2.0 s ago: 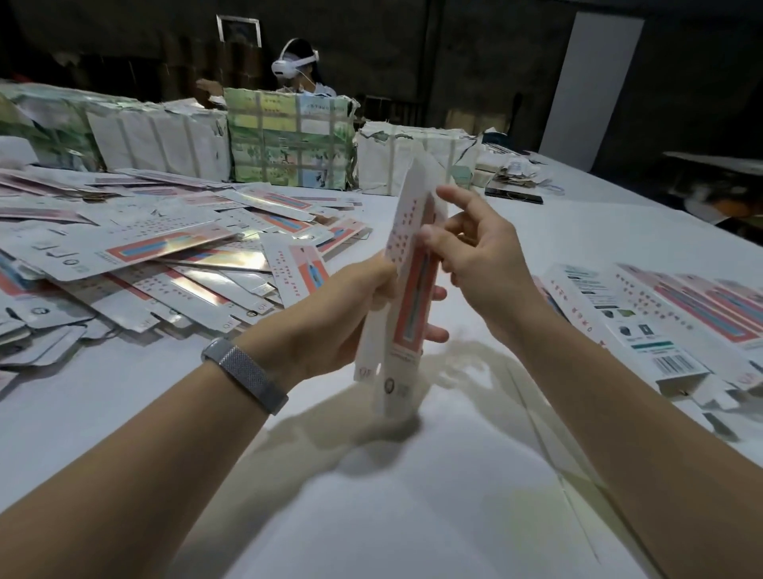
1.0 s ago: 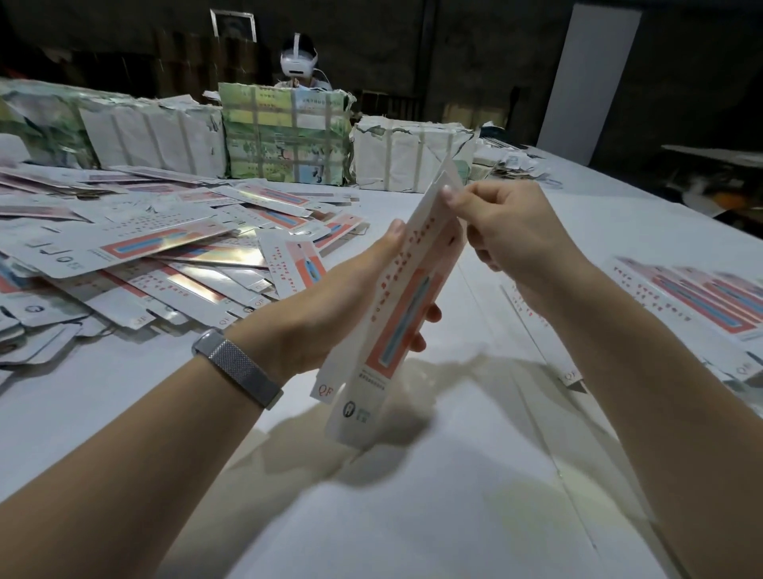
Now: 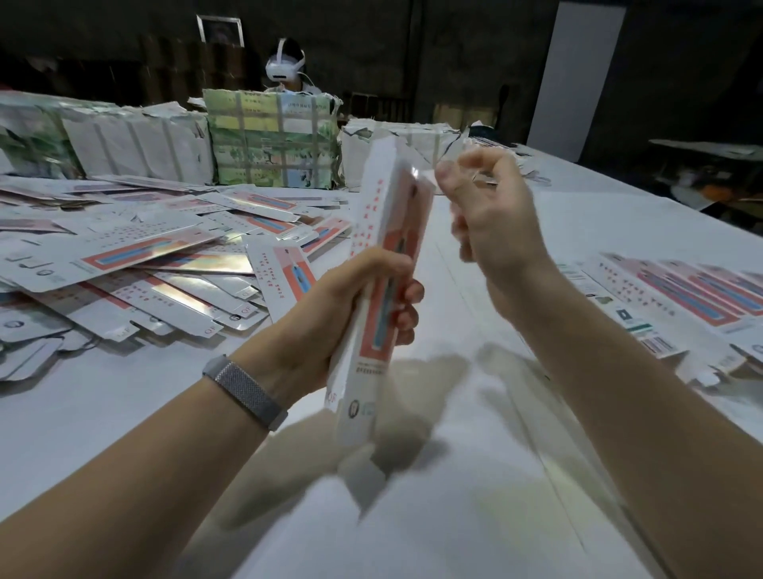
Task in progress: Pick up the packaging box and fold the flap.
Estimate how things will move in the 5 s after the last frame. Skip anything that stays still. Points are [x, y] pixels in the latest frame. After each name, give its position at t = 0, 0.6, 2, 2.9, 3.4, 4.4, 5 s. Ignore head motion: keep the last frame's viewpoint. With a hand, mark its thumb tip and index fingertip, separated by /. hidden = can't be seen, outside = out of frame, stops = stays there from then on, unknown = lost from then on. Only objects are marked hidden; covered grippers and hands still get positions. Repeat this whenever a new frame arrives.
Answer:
white and coral toothbrush box: [381, 286] [377, 277] [388, 334] [371, 351] [374, 359] [363, 363] [414, 301]
left hand: [411, 274]/[420, 266] [405, 231]/[362, 236] [395, 255]/[387, 192] [387, 261]/[393, 202] [392, 267]/[400, 199] [378, 267]/[394, 220] [380, 235]/[356, 207]
right hand: [439, 161]/[448, 165] [401, 211]/[429, 155] [423, 240]/[423, 175] [405, 223]/[395, 221] [418, 219]/[408, 221] [412, 231]/[392, 223] [384, 251]/[386, 181]

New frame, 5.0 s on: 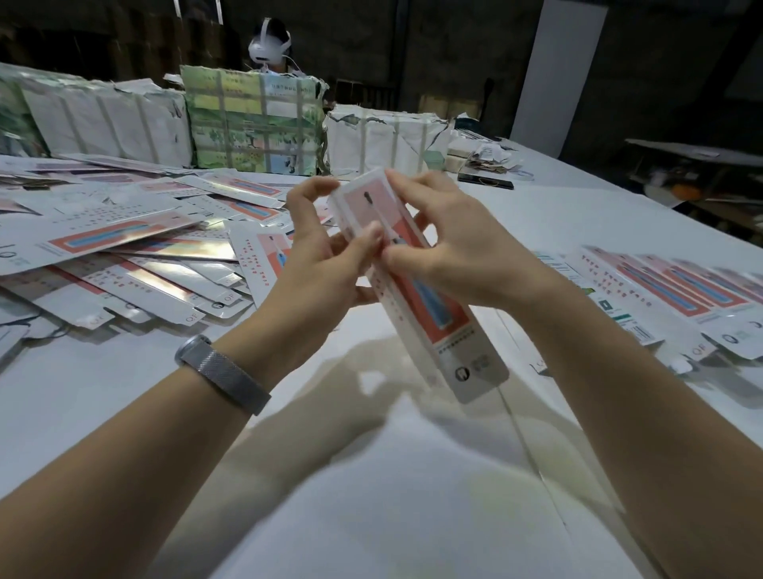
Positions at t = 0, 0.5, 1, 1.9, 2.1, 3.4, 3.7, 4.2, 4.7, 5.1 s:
white and coral toothbrush box: [415, 286] [581, 242] [622, 275] stops
white and coral toothbrush box: [262, 257] [262, 257] [282, 245] [287, 263] [253, 256] [378, 315] [382, 326] [382, 324] [390, 323] [389, 313]
left hand: [373, 222]/[348, 193] [394, 251]/[397, 204] [342, 271]/[341, 253] [301, 272]/[281, 263] [292, 228]/[284, 218] [390, 221]/[433, 254] [398, 226]/[443, 264] [396, 225]/[433, 268] [397, 229]/[445, 285] [438, 279]/[427, 251]
right hand: [377, 239]/[378, 167] [549, 231]/[575, 191] [561, 201]/[572, 187] [362, 281]/[352, 285] [372, 260]/[359, 257] [409, 191]/[409, 220] [419, 190]/[422, 230] [426, 208]/[413, 219] [424, 208]/[418, 232] [423, 200]/[433, 232]

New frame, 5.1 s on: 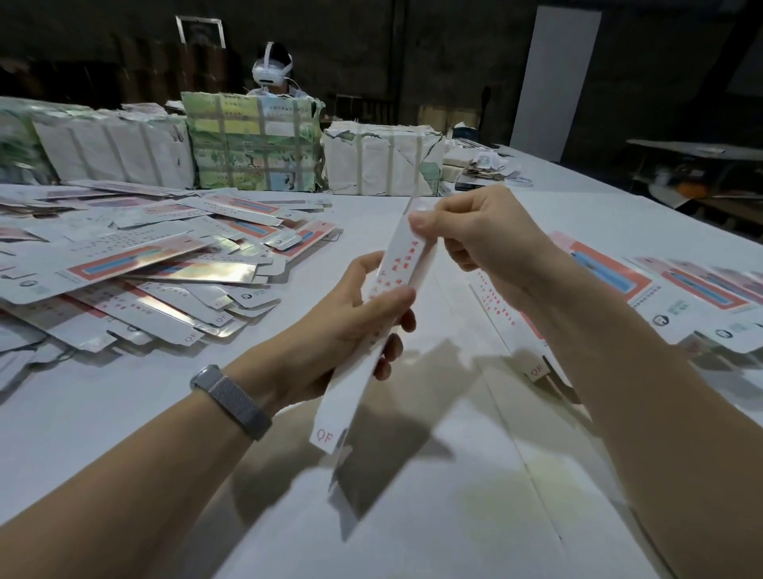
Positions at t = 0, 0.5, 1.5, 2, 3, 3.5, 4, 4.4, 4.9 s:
white and coral toothbrush box: [376, 328] [388, 316] [378, 344] [383, 352] [362, 357] [362, 372] [360, 375] [355, 368] [382, 352]
left hand: [421, 293]/[414, 265] [382, 275]/[408, 276] [355, 272]/[362, 217] [373, 284]/[361, 208] [358, 283]/[371, 225] [363, 295]/[380, 225] [365, 298]/[386, 226] [351, 288]/[364, 231] [360, 279]/[360, 226]
right hand: [407, 215]/[419, 246] [391, 210]/[382, 173] [389, 245]/[370, 234] [404, 251]/[395, 204] [397, 209]/[381, 237] [397, 241]/[392, 247] [406, 234]/[400, 255] [391, 243]/[373, 235] [386, 229]/[376, 230]

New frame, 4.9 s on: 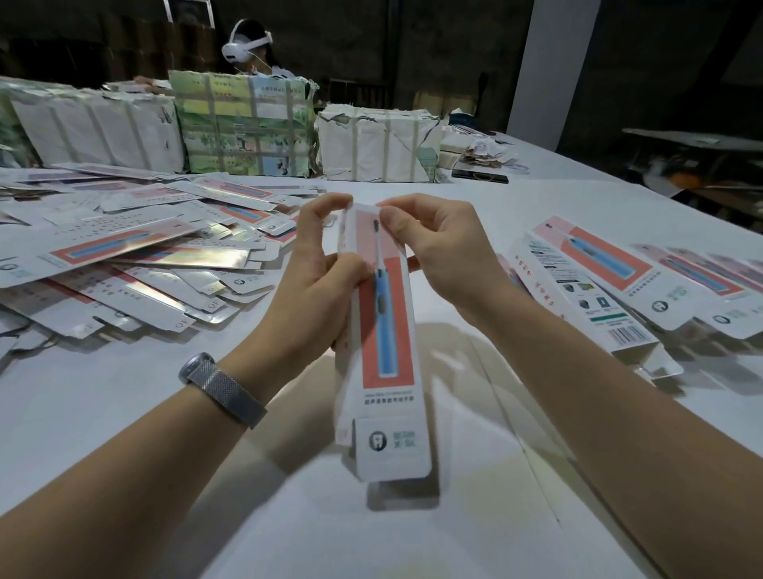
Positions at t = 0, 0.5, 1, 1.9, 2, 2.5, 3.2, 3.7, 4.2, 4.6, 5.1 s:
white and coral toothbrush box: [381, 337] [423, 274] [583, 276] [589, 260] stops
white and coral toothbrush box: hidden hidden hidden [193, 264] [203, 261] [248, 277] [364, 308] [383, 308] [369, 296] [364, 312] [380, 315]
left hand: [358, 263]/[358, 208] [356, 209]/[352, 163] [342, 256]/[374, 246] [177, 280]/[180, 237] [187, 277]/[188, 245] [285, 289]/[239, 281] [366, 286]/[378, 220] [405, 233]/[405, 229] [371, 271]/[377, 209] [349, 222]/[411, 269] [383, 220]/[435, 290]
right hand: [384, 212]/[374, 213] [372, 246]/[371, 174] [548, 236]/[561, 230] [360, 284]/[351, 282] [361, 281]/[353, 280] [362, 277]/[351, 279] [397, 212]/[389, 186] [413, 197]/[399, 159] [394, 200]/[392, 164] [391, 199]/[390, 218] [414, 197]/[416, 224]

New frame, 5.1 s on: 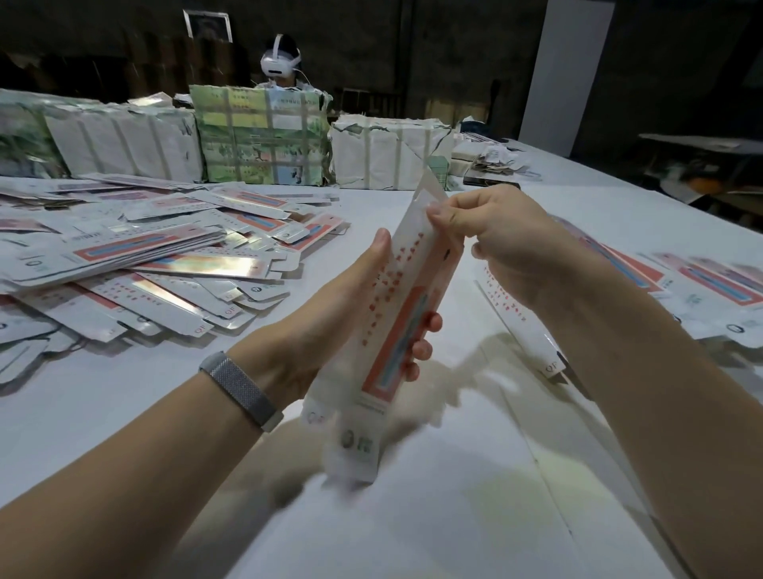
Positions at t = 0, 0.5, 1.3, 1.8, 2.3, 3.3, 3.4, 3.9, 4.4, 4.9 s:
white and coral toothbrush box: [391, 322] [371, 312] [373, 311] [382, 325] [397, 347] [375, 365] [371, 362] [366, 367] [357, 371] [338, 376]
left hand: [395, 230]/[445, 298] [393, 277]/[411, 267] [364, 246]/[325, 201] [372, 264]/[354, 211] [394, 282]/[380, 232] [394, 291]/[386, 221] [391, 287]/[389, 223] [392, 295]/[400, 216] [384, 293]/[404, 225] [378, 303]/[418, 240]
right hand: [425, 207]/[427, 233] [404, 200]/[391, 198] [379, 246]/[374, 195] [393, 255]/[380, 206] [406, 247]/[405, 225] [405, 247]/[392, 242] [406, 244]/[396, 240] [416, 242]/[403, 248] [411, 240]/[409, 249] [419, 248]/[422, 252]

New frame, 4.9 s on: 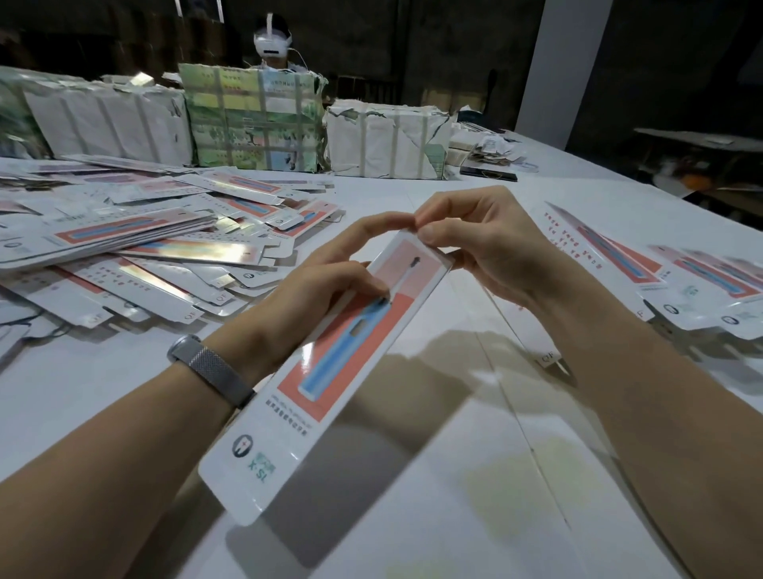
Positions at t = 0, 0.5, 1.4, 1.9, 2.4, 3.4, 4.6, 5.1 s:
white and coral toothbrush box: [334, 364] [348, 342] [565, 234] [602, 265] stops
white and coral toothbrush box: hidden hidden hidden hidden hidden [210, 250] [322, 294] [344, 292]
left hand: [375, 290]/[417, 225] [364, 261]/[377, 201] [375, 298]/[408, 203] [356, 276]/[391, 244] [279, 265]/[273, 232] [221, 261]/[186, 273] [321, 197]/[360, 197] [343, 271]/[351, 189]
right hand: [418, 235]/[421, 238] [402, 219]/[375, 206] [520, 191]/[531, 149] [606, 190]/[598, 170] [371, 262]/[366, 271] [301, 263]/[297, 273] [338, 161]/[351, 120] [342, 196]/[339, 163]

